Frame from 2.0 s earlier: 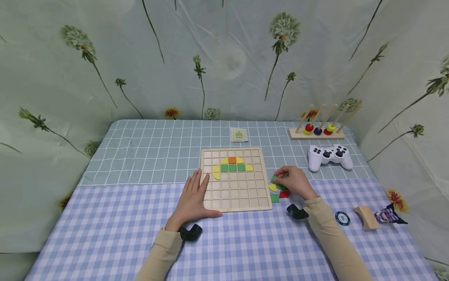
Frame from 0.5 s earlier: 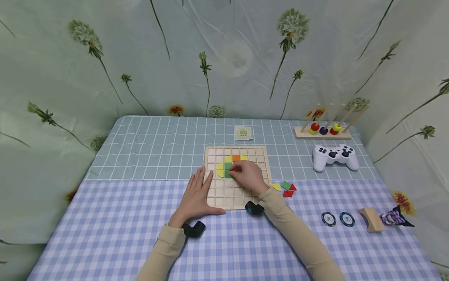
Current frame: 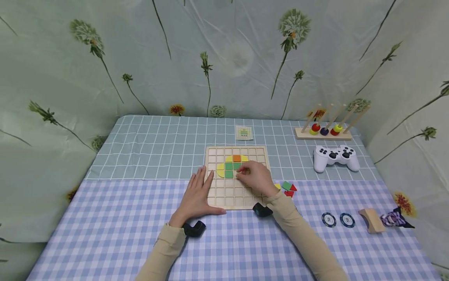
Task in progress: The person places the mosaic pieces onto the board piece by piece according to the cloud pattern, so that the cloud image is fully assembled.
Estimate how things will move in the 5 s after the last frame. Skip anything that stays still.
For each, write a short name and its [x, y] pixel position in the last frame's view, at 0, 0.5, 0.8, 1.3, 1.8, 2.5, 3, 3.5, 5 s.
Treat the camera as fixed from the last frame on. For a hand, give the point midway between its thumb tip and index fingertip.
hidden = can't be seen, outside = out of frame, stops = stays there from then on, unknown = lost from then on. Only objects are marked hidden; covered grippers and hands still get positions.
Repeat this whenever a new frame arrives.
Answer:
green square tile: [286, 186] [286, 186] [286, 187] [288, 185] [281, 177] [242, 173] [237, 174] stops
right hand: [236, 175] [276, 173] [286, 180] [285, 186] [280, 179] [240, 175] [236, 175] [240, 175] [281, 196]

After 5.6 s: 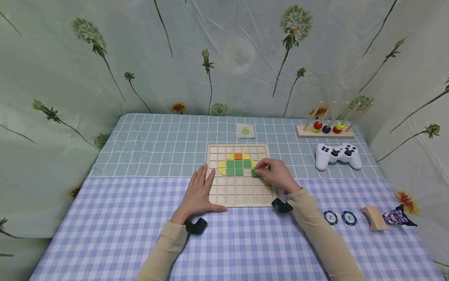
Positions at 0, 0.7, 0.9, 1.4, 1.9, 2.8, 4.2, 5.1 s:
yellow quarter-circle tile: [278, 185] [278, 185] [278, 185] [278, 185] [278, 183] [281, 183] [259, 165] [255, 171]
right hand: [254, 171] [247, 172] [249, 171] [278, 174] [280, 186] [280, 185] [256, 168] [254, 171]

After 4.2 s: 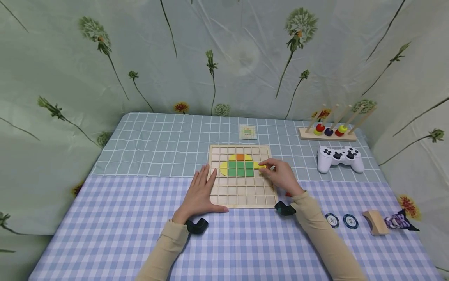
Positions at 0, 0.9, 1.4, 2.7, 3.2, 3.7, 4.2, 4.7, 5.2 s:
red triangle tile: [296, 188] [296, 188] [296, 188] [300, 190] [268, 181] [237, 183] [232, 183] stops
right hand: [258, 169] [256, 173] [288, 178] [298, 191] [265, 184] [235, 184] [229, 181] [242, 184] [282, 187]

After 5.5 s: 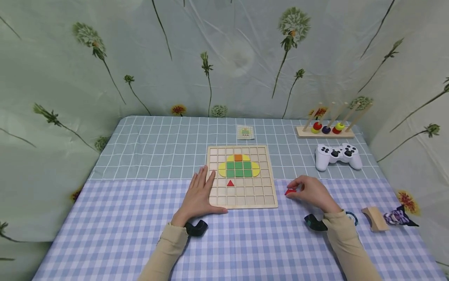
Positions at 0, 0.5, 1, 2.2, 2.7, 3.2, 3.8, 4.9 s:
red triangle tile: [288, 192] [282, 191] [274, 182] [240, 183] stops
red triangle tile: [292, 193] [292, 193] [292, 193] [292, 193] [293, 192] [293, 191] [287, 189] [248, 182]
right hand: [287, 193] [282, 194] [272, 186] [241, 184] [278, 183] [290, 194] [287, 191] [247, 182]

